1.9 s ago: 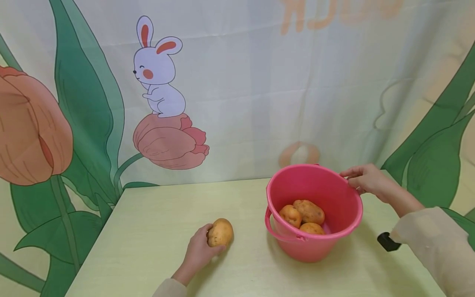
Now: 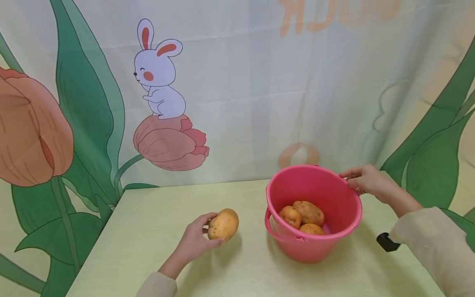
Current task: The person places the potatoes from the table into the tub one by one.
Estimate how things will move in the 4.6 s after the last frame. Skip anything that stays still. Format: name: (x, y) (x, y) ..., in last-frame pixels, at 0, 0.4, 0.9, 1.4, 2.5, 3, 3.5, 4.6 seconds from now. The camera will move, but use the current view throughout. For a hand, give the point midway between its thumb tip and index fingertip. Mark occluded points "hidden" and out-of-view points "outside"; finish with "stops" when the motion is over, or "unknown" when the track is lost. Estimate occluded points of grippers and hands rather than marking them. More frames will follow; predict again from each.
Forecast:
yellow-brown potato: (223, 225) (225, 222) (227, 218) (230, 210) (246, 201) (256, 199) (270, 197) (294, 199)
left hand: (223, 221) (224, 218) (226, 214) (228, 207) (242, 198) (252, 194) (266, 192) (288, 195)

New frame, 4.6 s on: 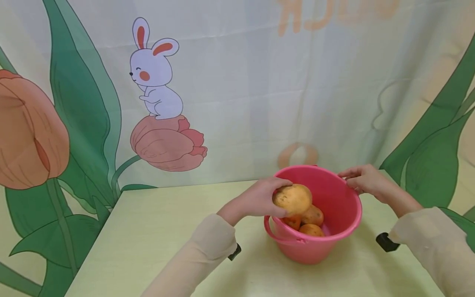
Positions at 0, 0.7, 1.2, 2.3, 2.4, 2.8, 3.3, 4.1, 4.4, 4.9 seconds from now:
yellow-brown potato: (292, 200) (306, 208) (314, 211) (326, 219) (327, 219) (330, 220) (328, 225) stops
left hand: (287, 195) (299, 202) (306, 205) (319, 212) (320, 213) (322, 215) (323, 214) (321, 209) (318, 205) (310, 202)

